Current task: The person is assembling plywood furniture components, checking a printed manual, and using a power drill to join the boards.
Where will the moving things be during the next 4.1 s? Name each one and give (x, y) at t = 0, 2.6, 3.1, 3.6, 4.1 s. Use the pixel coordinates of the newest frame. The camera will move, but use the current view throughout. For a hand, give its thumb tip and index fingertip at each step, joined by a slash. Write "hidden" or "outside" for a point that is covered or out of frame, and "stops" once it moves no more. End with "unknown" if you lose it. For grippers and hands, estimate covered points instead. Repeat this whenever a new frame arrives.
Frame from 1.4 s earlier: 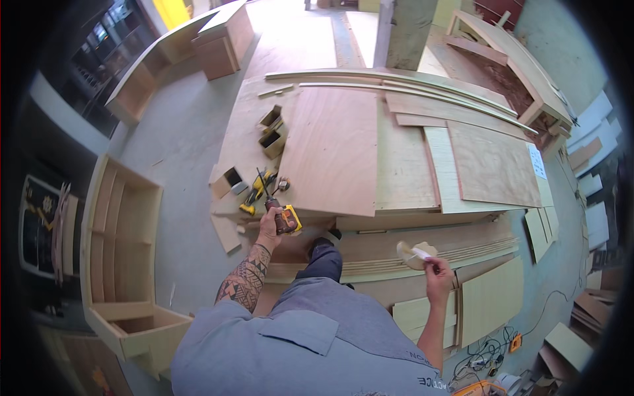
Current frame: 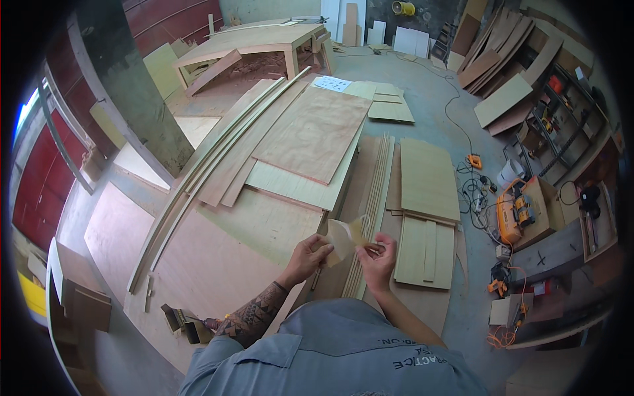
right hand: (358, 249)/(379, 232) (412, 25)/(412, 12) (385, 118)/(386, 120) (351, 93)/(355, 92) (344, 91)/(350, 87)

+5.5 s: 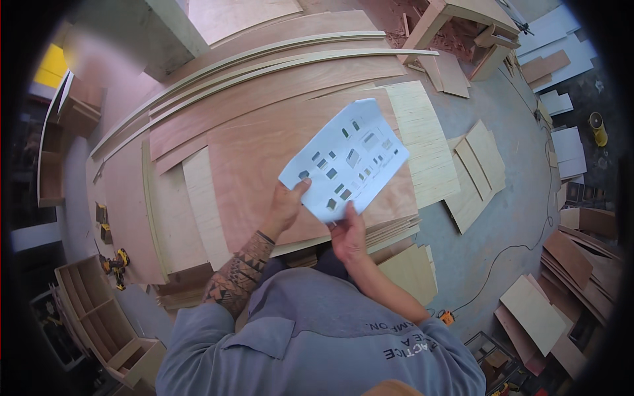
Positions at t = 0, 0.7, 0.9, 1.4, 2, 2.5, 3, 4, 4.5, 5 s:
printed instruction sheet: (344, 160) (293, 215) (296, 213) (302, 217) (308, 225) (321, 228) (336, 236) (350, 238) stops
left hand: (307, 182)/(307, 169) (249, 224)/(252, 197) (251, 217)/(252, 190) (251, 208)/(256, 185) (244, 205)/(248, 180) (248, 206)/(252, 179) (260, 208)/(265, 183) (261, 205)/(265, 177) (256, 202)/(260, 174) (257, 204)/(259, 173)
right hand: (354, 202)/(349, 192) (371, 223)/(367, 205) (379, 233)/(376, 215) (384, 251)/(382, 233) (389, 268)/(387, 249) (400, 277)/(397, 250) (426, 252)/(421, 224) (444, 254)/(431, 224) stops

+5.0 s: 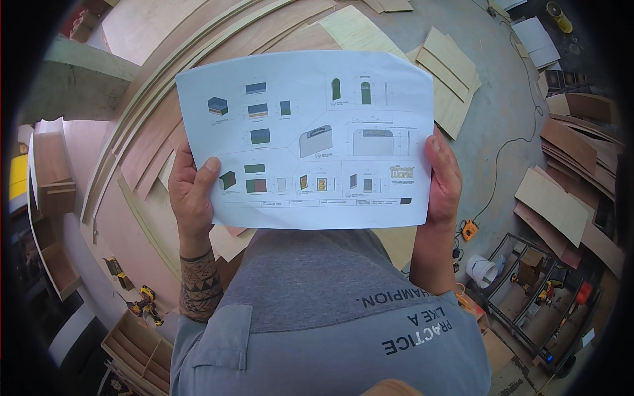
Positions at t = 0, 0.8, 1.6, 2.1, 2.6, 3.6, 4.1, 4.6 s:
left hand: (214, 159)/(208, 132) (213, 158)/(209, 131) (213, 157)/(208, 129) (212, 158)/(207, 130) (217, 157)/(211, 129) (219, 156)/(213, 126) (222, 153)/(218, 126) (227, 154)/(228, 130)
right hand: (434, 139)/(406, 115) (433, 142)/(407, 115) (435, 138)/(408, 112) (434, 134)/(406, 109) (440, 139)/(412, 111) (440, 141)/(411, 114) (443, 148)/(416, 120) (443, 156)/(420, 128)

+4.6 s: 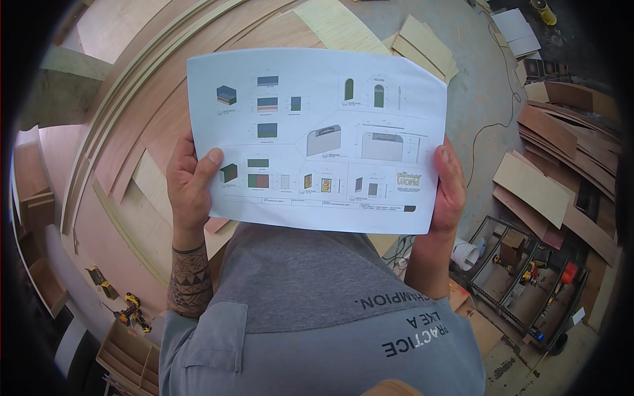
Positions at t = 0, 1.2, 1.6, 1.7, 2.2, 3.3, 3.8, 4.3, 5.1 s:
printed instruction sheet: (318, 142) (312, 132) (312, 133) (310, 135) (314, 133) (321, 132) (325, 129) (322, 123) (347, 80)
left hand: (216, 150)/(214, 124) (226, 148)/(223, 122) (232, 149)/(231, 123) (230, 149)/(229, 122) (228, 148)/(226, 120) (233, 145)/(234, 120) (235, 143)/(235, 119) (237, 140)/(237, 116) (216, 275)/(208, 269)
right hand: (443, 149)/(417, 120) (435, 136)/(409, 115) (425, 130)/(403, 113) (425, 131)/(403, 115) (428, 127)/(405, 109) (433, 126)/(411, 108) (432, 129)/(408, 110) (397, 146)/(395, 126) (367, 108)/(380, 115)

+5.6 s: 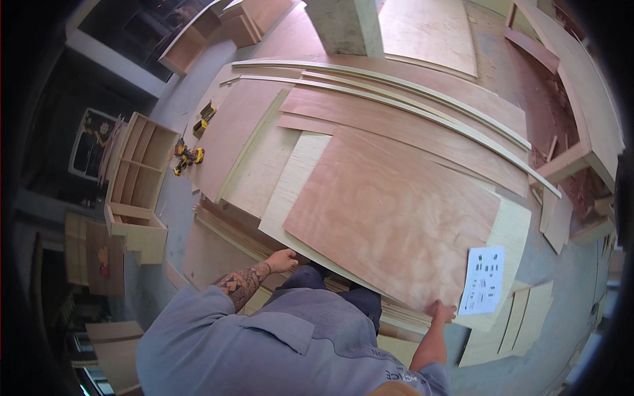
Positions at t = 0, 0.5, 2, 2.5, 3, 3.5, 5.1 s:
reddish-brown plywood panel: (391, 216) (364, 196) (341, 189) (367, 195) (361, 198) (359, 205) (351, 209)
left hand: (297, 263)/(294, 255) (308, 232)/(294, 221) (263, 181)/(255, 182) (292, 147)/(292, 152) (299, 199)/(299, 201) (301, 233)/(306, 237) (441, 129)/(443, 118)
right hand: (439, 303)/(456, 307) (451, 297)/(464, 306) (392, 296)/(404, 308) (372, 291)/(382, 302) (345, 292)/(353, 296) (397, 290)/(410, 301) (444, 213)/(462, 210)

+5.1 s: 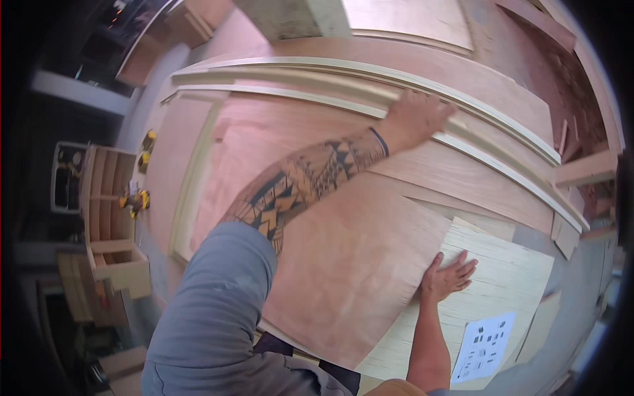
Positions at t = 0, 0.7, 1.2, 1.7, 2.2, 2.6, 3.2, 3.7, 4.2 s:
reddish-brown plywood panel: (322, 247) (322, 247) (304, 235) (308, 244) (374, 176) (364, 156) stops
long thin wooden strip: (386, 100) (256, 258) (257, 253) (216, 252) (264, 203) (302, 297) (253, 286) (242, 289) (242, 289)
left hand: (441, 131)/(445, 109) (245, 309)/(237, 292) (251, 304)/(241, 282) (230, 300)/(229, 281) (241, 228)/(245, 211) (244, 296)/(248, 285) (247, 290)/(249, 284) (218, 276)/(221, 274) (227, 285)/(228, 282)
right hand: (442, 256)/(469, 252) (398, 284)/(419, 292) (396, 305)/(396, 298) (408, 346)/(396, 338) (368, 299)/(357, 286) (339, 290)/(330, 288) (417, 325)/(410, 323) (374, 319)/(371, 322) (384, 324)/(379, 324)

